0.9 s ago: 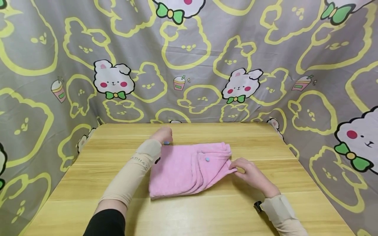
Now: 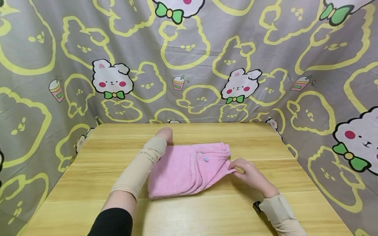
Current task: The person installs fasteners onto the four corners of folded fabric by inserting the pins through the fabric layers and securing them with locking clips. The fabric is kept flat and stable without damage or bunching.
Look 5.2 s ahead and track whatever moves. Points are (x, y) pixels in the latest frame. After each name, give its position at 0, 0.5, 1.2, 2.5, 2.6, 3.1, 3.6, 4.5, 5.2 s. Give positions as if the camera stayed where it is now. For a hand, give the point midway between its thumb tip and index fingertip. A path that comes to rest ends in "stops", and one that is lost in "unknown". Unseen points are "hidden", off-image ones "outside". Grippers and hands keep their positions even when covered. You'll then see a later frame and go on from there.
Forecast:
larger light blue fastener: hidden hidden (209, 149) (223, 161) (223, 161) (224, 163) (225, 165) (226, 167) (227, 177)
left hand: (169, 139) (176, 134) (211, 149) (228, 162) (228, 163) (227, 165) (228, 166) (183, 136) (152, 142)
right hand: (232, 172) (231, 172) (230, 173) (230, 172) (230, 172) (230, 172) (230, 172) (232, 174) (235, 182)

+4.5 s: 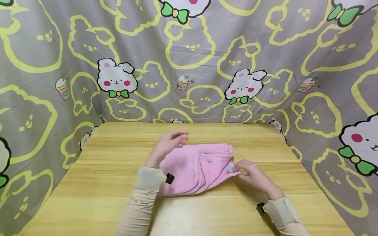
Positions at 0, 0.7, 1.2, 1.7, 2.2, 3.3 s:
larger light blue fastener: (230, 168) (231, 178) stops
left hand: (187, 135) (155, 141) (158, 148) stops
right hand: (236, 175) (238, 183) (237, 169) (213, 151) (203, 157) (230, 179)

